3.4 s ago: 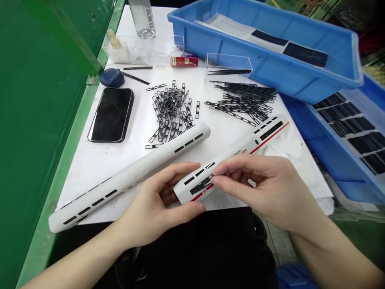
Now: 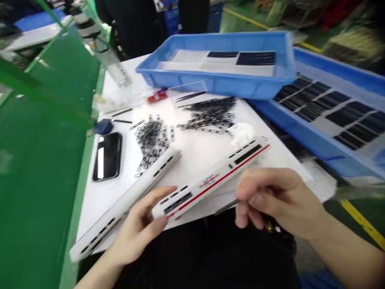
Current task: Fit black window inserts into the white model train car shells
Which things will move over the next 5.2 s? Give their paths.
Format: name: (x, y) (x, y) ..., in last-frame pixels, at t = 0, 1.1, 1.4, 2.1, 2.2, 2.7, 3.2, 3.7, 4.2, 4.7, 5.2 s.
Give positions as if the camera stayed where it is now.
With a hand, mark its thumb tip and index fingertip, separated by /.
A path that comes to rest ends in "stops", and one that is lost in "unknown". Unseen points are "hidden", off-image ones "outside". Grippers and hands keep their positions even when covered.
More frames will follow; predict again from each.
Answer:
white train car shell with red stripe and ICE Bordrestaurant lettering: (214, 178) (203, 185) (202, 185) (206, 175) (203, 169) (198, 167) (197, 165) (195, 161) (193, 159) (196, 159) (181, 168)
black window insert strip: (227, 207) (181, 207) (180, 211) (177, 208) (173, 206) (175, 206) (176, 202) (168, 208) (169, 208) (169, 207) (167, 236)
left hand: (170, 213)/(175, 192) (173, 225)/(175, 195) (174, 223)/(176, 195) (171, 214)/(168, 197) (166, 215)/(161, 197) (169, 218)/(165, 193) (170, 217)/(168, 192) (168, 215)/(166, 193) (169, 216)/(165, 193) (167, 218)/(163, 191) (171, 225)/(174, 204)
right hand: (243, 194)/(235, 198) (199, 201)/(186, 199) (193, 206)/(190, 206) (191, 207)/(201, 207) (181, 211)/(197, 208) (166, 215)/(175, 191) (169, 205)/(175, 189) (170, 197)/(170, 194) (169, 193)/(173, 194) (172, 200)/(165, 195) (177, 234)/(172, 236)

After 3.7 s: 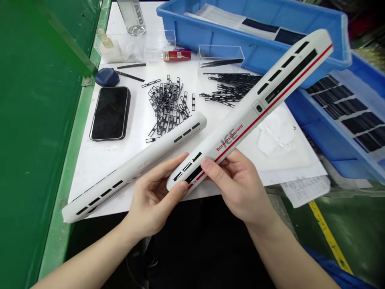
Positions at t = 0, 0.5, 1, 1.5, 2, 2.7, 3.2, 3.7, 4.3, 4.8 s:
white train car shell with red stripe and ICE Bordrestaurant lettering: (244, 120) (241, 119) (247, 118) (222, 128) (195, 125) (182, 122) (187, 122) (186, 122) (185, 124) (185, 127)
black window insert strip: (195, 173) (196, 173) (197, 172) (195, 201) (195, 199) (195, 198) (202, 195) (202, 191) (202, 191) (201, 195)
left hand: (191, 182)/(191, 158) (191, 183)/(191, 157) (188, 184)/(188, 155) (200, 190)/(207, 167) (199, 187)/(203, 167) (196, 185)/(197, 166) (208, 193)/(203, 166) (208, 189)/(203, 165) (208, 189)/(203, 164) (205, 187)/(203, 169)
right hand: (201, 160)/(201, 157) (202, 155)/(201, 158) (206, 162)/(198, 156) (203, 201)/(202, 202) (194, 205)/(192, 203) (195, 208)/(188, 197) (202, 207)/(193, 198) (202, 202)/(191, 192) (201, 202)/(194, 196) (199, 199)/(194, 194)

